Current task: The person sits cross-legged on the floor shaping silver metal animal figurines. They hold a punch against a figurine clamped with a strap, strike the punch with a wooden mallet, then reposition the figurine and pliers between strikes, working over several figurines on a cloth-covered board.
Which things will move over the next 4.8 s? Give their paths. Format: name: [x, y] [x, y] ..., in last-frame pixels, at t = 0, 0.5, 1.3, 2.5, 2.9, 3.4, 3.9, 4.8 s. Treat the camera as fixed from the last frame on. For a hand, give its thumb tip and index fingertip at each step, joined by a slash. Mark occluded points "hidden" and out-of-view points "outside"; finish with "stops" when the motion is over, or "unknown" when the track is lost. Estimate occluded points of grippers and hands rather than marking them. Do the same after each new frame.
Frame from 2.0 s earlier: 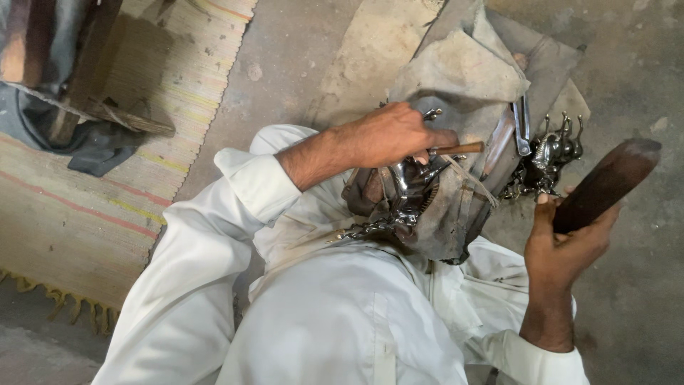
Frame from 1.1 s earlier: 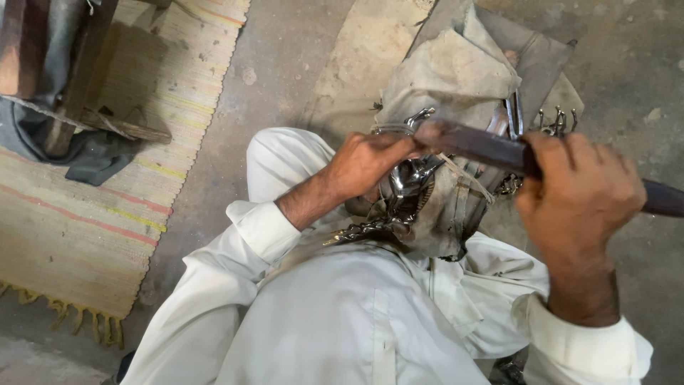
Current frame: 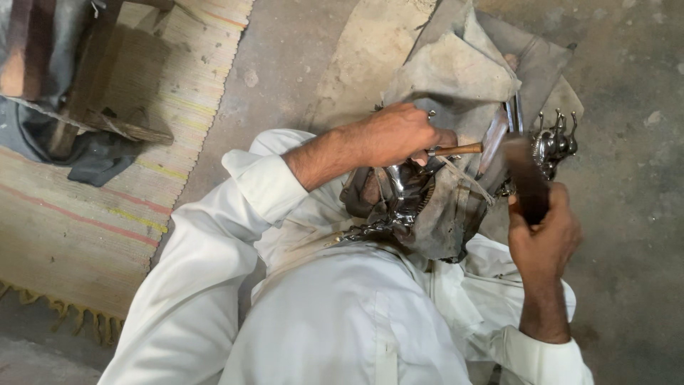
dark wooden mallet stick: [528, 184] [554, 192] [538, 160] [524, 173] [493, 194] [535, 176] [558, 155] [517, 140]
brown-handled metal punch: [454, 151] [457, 155] [424, 136] [446, 101] [453, 132] [460, 142] [457, 135] [433, 114]
left hand: [427, 160]/[449, 142] [432, 160]/[456, 145] [417, 152]/[417, 129] [435, 131]/[445, 112] [432, 157]/[450, 132] [432, 160]/[449, 141] [429, 157]/[451, 130] [427, 143]/[431, 110]
right hand: [514, 202]/[534, 195] [517, 202]/[543, 194] [524, 169]/[537, 150] [503, 198]/[520, 185] [469, 210]/[479, 196] [510, 191]/[536, 178] [515, 181]/[536, 164] [498, 159]/[520, 144]

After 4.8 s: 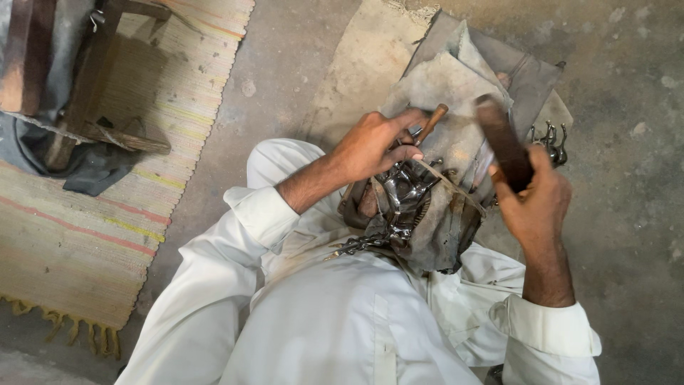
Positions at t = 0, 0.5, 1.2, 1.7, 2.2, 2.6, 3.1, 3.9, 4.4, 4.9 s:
dark wooden mallet stick: [510, 152] [546, 135] [536, 173] [530, 160] [521, 178] [484, 155] [532, 104] [483, 139] [475, 198] [477, 209]
brown-handled metal punch: [429, 126] [441, 141] [452, 143] [446, 135] [377, 112] [377, 121] [406, 119] [368, 124] [376, 133] [357, 164]
thin beige strap: [445, 180] [445, 180] [445, 180] [445, 180] [445, 180] [445, 180] [445, 180] [445, 180] [417, 162] [407, 191]
left hand: [422, 155]/[427, 122] [423, 168]/[439, 138] [427, 164]/[445, 143] [420, 159]/[435, 137] [387, 141]/[383, 120] [390, 144]/[378, 126] [403, 146]/[400, 118] [375, 138]/[381, 121] [390, 174]/[394, 140] [375, 188]/[371, 162]
right hand: [491, 170]/[513, 156] [534, 166]/[555, 141] [519, 183]/[540, 165] [518, 174]/[535, 153] [493, 185]/[498, 171] [470, 180]/[486, 153] [502, 122]/[497, 75] [473, 167]/[488, 146] [452, 206]/[465, 194] [453, 217]/[462, 199]

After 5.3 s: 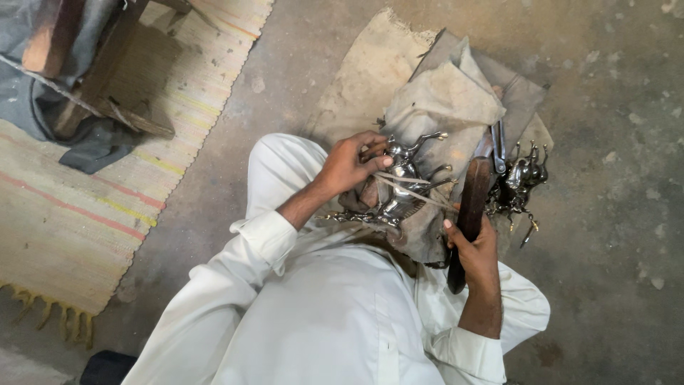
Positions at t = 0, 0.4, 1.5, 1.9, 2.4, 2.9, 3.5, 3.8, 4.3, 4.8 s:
dark wooden mallet stick: [469, 219] [478, 215] [498, 189] [479, 171] [489, 207] [484, 239] [495, 212] [489, 174] [548, 152] [548, 171]
brown-handled metal punch: [371, 151] [382, 147] [391, 152] [393, 153] [389, 154] [353, 133] [400, 118] [408, 122] [431, 135] [439, 144]
left hand: [392, 162]/[386, 137] [398, 172]/[391, 132] [403, 173]/[403, 139] [404, 175]/[403, 140] [399, 180]/[398, 139] [359, 145]/[362, 134] [408, 144]/[407, 124] [410, 150]/[409, 130] [417, 158]/[421, 140] [423, 165]/[433, 145]
right hand: [446, 224]/[455, 209] [447, 218]/[455, 208] [464, 197]/[472, 195] [451, 171]/[454, 174] [465, 204]/[468, 203] [476, 232]/[470, 227] [484, 217]/[479, 198] [474, 198]/[482, 182] [536, 165]/[543, 124] [540, 183]/[557, 163]

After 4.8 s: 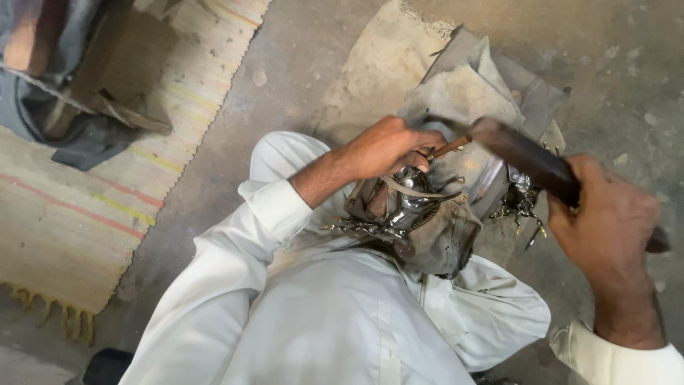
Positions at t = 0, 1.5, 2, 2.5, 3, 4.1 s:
dark wooden mallet stick: [561, 180] [538, 90] [526, 77] [520, 77] [537, 58] [512, 94]
brown-handled metal punch: [449, 148] [410, 118] [394, 122] [382, 128] [367, 125] [393, 129]
left hand: [431, 169]/[443, 148] [416, 149]/[408, 129] [410, 147]/[394, 136] [402, 148]/[385, 140] [395, 142]/[384, 129] [411, 153]/[397, 137]
right hand: [552, 191]/[572, 172] [525, 101]/[511, 66] [489, 84]/[474, 53] [473, 79]/[455, 58] [483, 71]/[464, 49] [499, 111]/[487, 73]

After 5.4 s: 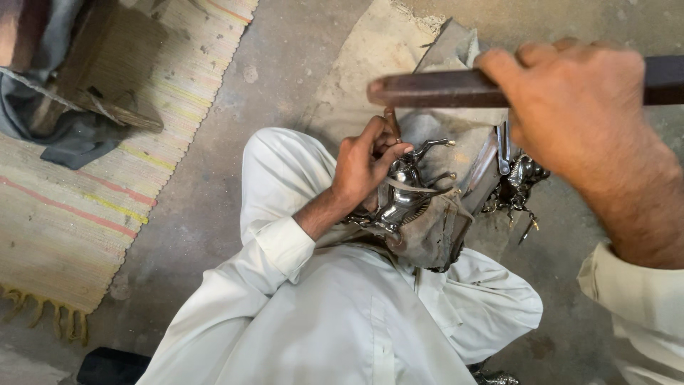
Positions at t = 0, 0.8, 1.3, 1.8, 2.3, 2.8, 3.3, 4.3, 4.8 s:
dark wooden mallet stick: [534, 86] [557, 138] [552, 179] [544, 199] [572, 168] [550, 186] [547, 179] [526, 119] [511, 118]
brown-handled metal punch: [392, 124] [431, 130] [439, 143] [438, 164] [421, 134] [441, 154] [421, 130] [395, 137] [386, 149]
left hand: [410, 148]/[391, 134] [423, 155]/[425, 130] [423, 161]/[435, 139] [414, 158]/[435, 156] [416, 157]/[411, 136] [413, 159]/[438, 148] [414, 152]/[414, 134] [403, 156]/[388, 140] [401, 158]/[385, 145]
right hand: [521, 99]/[498, 69] [550, 160]/[555, 119] [544, 187]/[555, 162] [542, 204]/[552, 182] [544, 186]/[578, 172] [541, 205]/[554, 184] [542, 192]/[558, 179] [519, 146]/[515, 107] [503, 141]/[501, 103]

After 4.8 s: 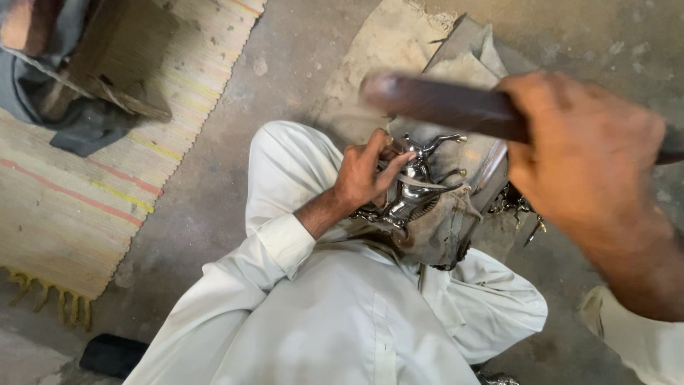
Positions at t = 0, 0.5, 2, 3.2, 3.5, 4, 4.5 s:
dark wooden mallet stick: [524, 115] [523, 142] [491, 88] [555, 97] [561, 137] [559, 161] [552, 193]
brown-handled metal punch: [393, 145] [365, 129] [384, 107] [429, 116] [432, 127] [427, 139] [418, 137]
left hand: [409, 156]/[393, 141] [390, 142]/[376, 134] [402, 130]/[395, 114] [421, 143]/[428, 123] [419, 151]/[433, 130] [412, 149]/[431, 141] [410, 144]/[417, 142]
right hand: [514, 139]/[514, 100] [518, 162]/[529, 121] [480, 103]/[484, 66] [555, 134]/[558, 97] [560, 153]/[563, 118] [550, 169]/[562, 147] [542, 204]/[553, 173]

